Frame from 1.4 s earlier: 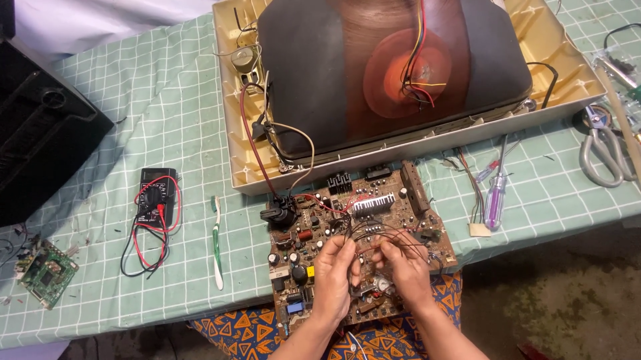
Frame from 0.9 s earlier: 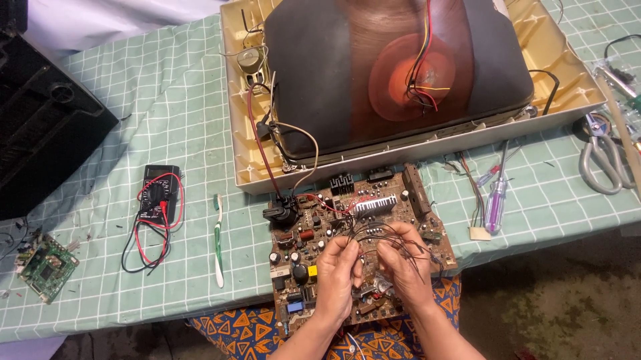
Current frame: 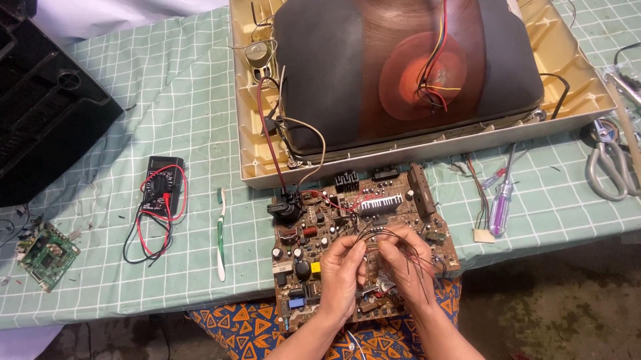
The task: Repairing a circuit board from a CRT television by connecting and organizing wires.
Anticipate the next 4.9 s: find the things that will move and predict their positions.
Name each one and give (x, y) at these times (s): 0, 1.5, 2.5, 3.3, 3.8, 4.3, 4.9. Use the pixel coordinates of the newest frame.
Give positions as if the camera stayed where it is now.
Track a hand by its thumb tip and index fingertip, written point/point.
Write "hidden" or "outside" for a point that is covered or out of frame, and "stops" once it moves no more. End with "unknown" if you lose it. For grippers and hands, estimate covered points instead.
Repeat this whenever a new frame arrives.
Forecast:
bundle of thin black and red wires: (391, 233) (406, 224) (430, 224) (422, 236) stops
left hand: (363, 246)/(365, 246) (406, 238)/(416, 237) (340, 233)/(341, 220) (359, 218)/(356, 207) (346, 227)/(346, 182) (347, 223)/(343, 190) (338, 218)/(331, 183)
right hand: (380, 242)/(386, 248) (382, 299)/(396, 287) (379, 230)/(406, 247) (362, 232)/(359, 224) (366, 218)/(360, 217) (364, 233)/(360, 215) (351, 230)/(351, 213)

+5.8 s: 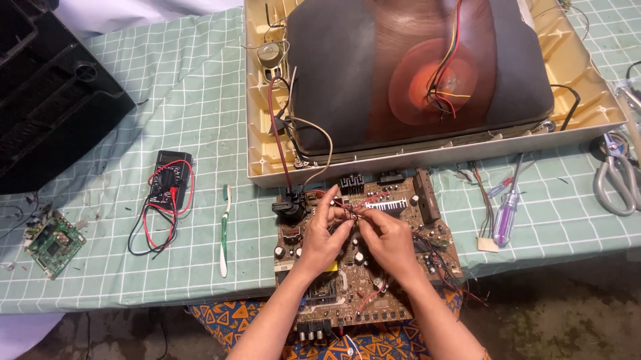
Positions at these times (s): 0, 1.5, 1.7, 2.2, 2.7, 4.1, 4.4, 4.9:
left hand: (348, 225)/(334, 186) (350, 223)/(329, 182) (351, 225)/(329, 182) (352, 228)/(334, 185) (342, 220)/(353, 205) (360, 230)/(360, 230) stops
right hand: (359, 222)/(356, 218) (355, 223)/(358, 224) (356, 223)/(354, 218) (358, 222)/(354, 216) (366, 220)/(362, 220) (364, 232)/(361, 226) (373, 232)/(371, 229) (371, 233)/(372, 235)

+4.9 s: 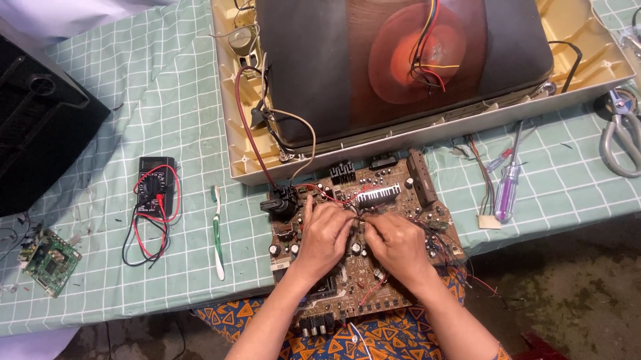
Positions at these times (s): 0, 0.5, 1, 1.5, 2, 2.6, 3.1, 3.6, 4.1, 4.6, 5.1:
bundle of thin black and red wires: (430, 235) (426, 234) (426, 235) (428, 236) (413, 228) (430, 243) (426, 242) (428, 250) (427, 236) (405, 231) (391, 228)
right hand: (366, 224)/(366, 225) (370, 236)/(372, 238) (373, 235)/(369, 238) (371, 226)/(371, 223) (365, 243)/(364, 255) (372, 227)/(369, 224) (360, 218)/(360, 213) (359, 216)/(359, 215) (372, 237)/(378, 236) (360, 249)/(363, 247) (361, 249)/(366, 244)

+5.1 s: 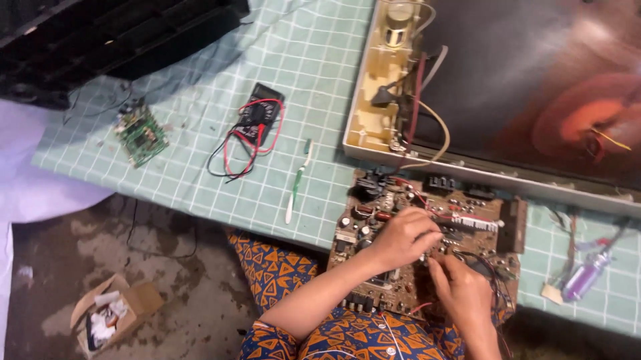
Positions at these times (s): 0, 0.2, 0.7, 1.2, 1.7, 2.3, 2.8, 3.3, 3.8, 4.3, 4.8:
bundle of thin black and red wires: (477, 262) (476, 261) (485, 267) (492, 273) (492, 270) (492, 270) (503, 279) (508, 284) (504, 277) (500, 276) (495, 274)
left hand: (440, 235)/(440, 236) (438, 236)/(440, 235) (432, 241)/(440, 231) (435, 248)/(444, 248) (437, 248)/(443, 247) (444, 250)/(442, 247) (443, 258)/(452, 246) (442, 249)/(443, 244) (441, 251)/(447, 245) (440, 251)/(446, 248) (436, 249)/(440, 248)
right hand: (432, 264)/(436, 261) (429, 262)/(435, 263) (440, 268)/(441, 264) (440, 266)/(443, 275) (442, 260)/(443, 273) (443, 262)/(442, 276) (455, 263)/(455, 250) (453, 256)/(460, 250) (452, 249)/(454, 247) (451, 249)/(451, 251) (441, 251)/(441, 252)

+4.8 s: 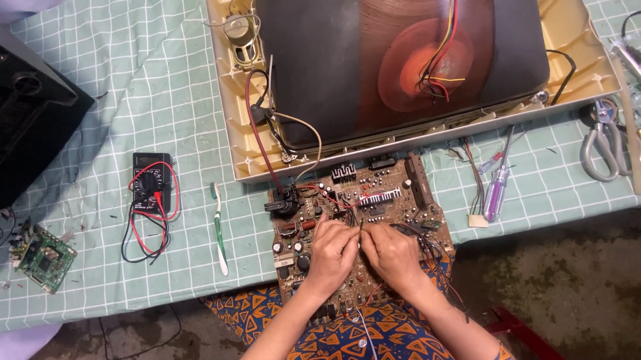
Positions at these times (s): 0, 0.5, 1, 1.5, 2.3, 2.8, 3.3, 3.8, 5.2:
bundle of thin black and red wires: (414, 232) (416, 233) (425, 236) (421, 234) (412, 229) (404, 231) (406, 232) (413, 235) (394, 231)
grey-handled scissors: (600, 140) (600, 140) (600, 140) (600, 140) (600, 140) (600, 140) (603, 132) (612, 191) (411, 246)
long tan glue stick: (632, 133) (632, 133) (632, 133) (632, 133) (632, 133) (638, 107) (630, 146) stops
right hand: (363, 234)/(364, 233) (367, 231)/(369, 234) (373, 232)/(374, 229) (363, 233)/(364, 231) (388, 219)/(383, 215) (619, 152)/(628, 139) (602, 148)/(618, 144) (590, 200)/(598, 198) (413, 271)/(415, 224)

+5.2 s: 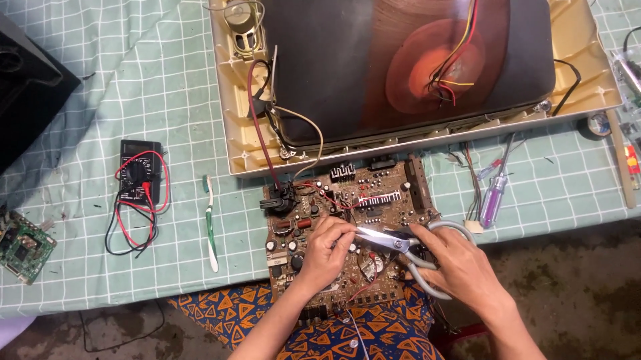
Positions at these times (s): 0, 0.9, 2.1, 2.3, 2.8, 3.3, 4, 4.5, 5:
left hand: (354, 235)/(356, 232) (353, 237)/(357, 233) (348, 236)/(346, 224) (348, 236)/(345, 223) (344, 234)/(342, 221) (343, 233)/(340, 221) (344, 233)/(340, 221) (346, 233)/(345, 223) (352, 236)/(355, 232)
right hand: (409, 272)/(414, 226) (408, 273)/(411, 228) (400, 284)/(410, 222) (401, 278)/(409, 224) (397, 272)/(402, 225) (396, 270)/(400, 224) (401, 269)/(402, 222) (404, 268)/(404, 222) (399, 274)/(404, 222)

